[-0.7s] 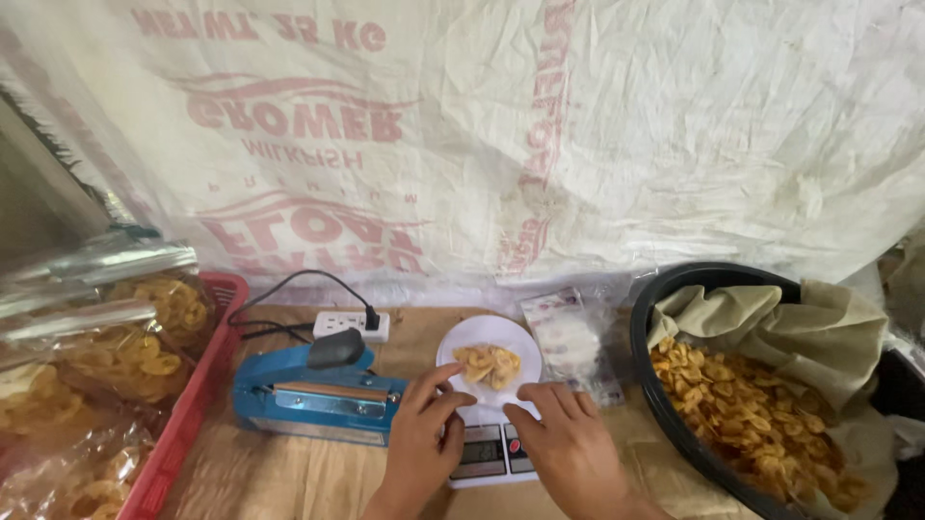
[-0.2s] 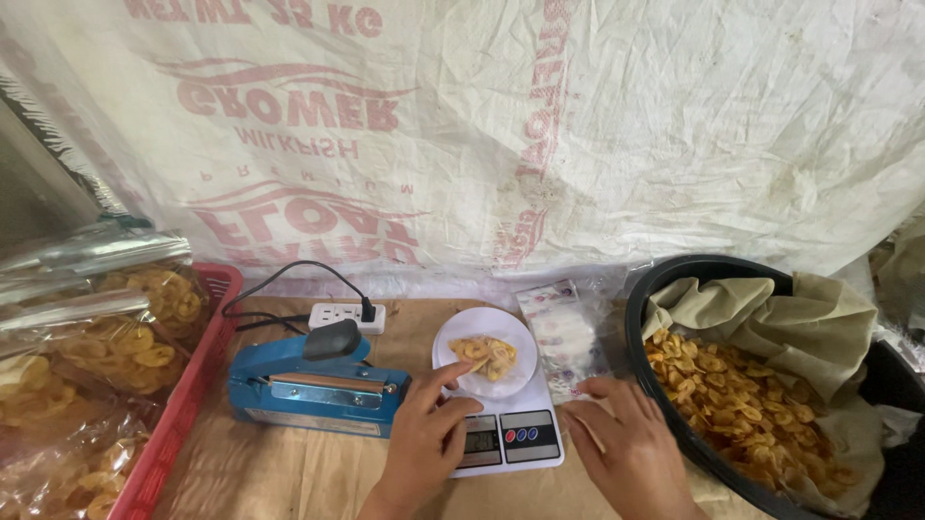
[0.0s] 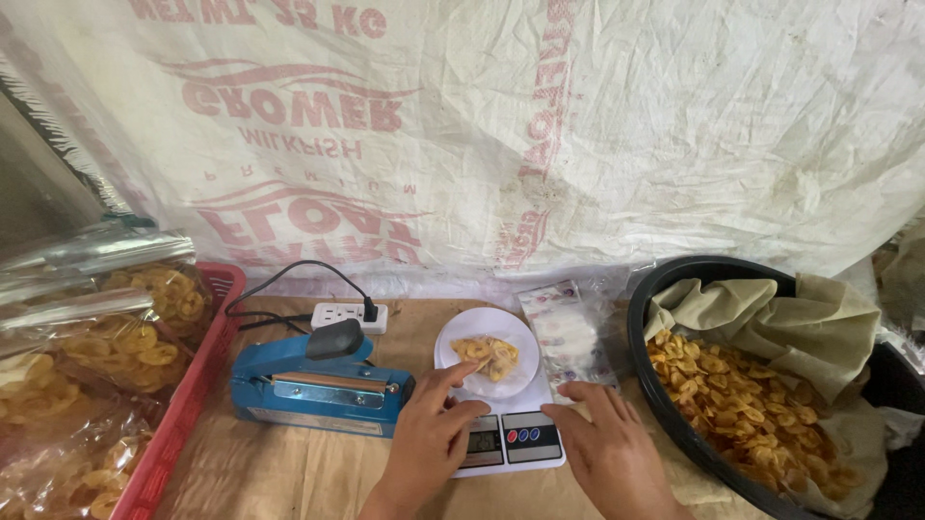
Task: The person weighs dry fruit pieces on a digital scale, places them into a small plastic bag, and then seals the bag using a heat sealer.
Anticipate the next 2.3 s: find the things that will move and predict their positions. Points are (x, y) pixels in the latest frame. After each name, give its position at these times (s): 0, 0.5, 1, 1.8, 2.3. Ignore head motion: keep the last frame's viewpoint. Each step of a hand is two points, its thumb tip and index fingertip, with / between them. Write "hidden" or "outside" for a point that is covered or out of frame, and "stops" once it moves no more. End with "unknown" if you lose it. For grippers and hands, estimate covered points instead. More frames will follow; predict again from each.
small clear plastic bag of banana chips: (486, 358) (493, 357) (525, 416) (505, 328) (488, 335)
left hand: (464, 420)/(481, 408) (455, 399)/(466, 370) (500, 439)/(489, 423) (496, 306)/(481, 284) (466, 308)/(468, 304)
right hand: (564, 433)/(551, 409) (538, 391)/(533, 380) (554, 414)/(568, 399) (529, 312)/(516, 301) (518, 307)/(507, 297)

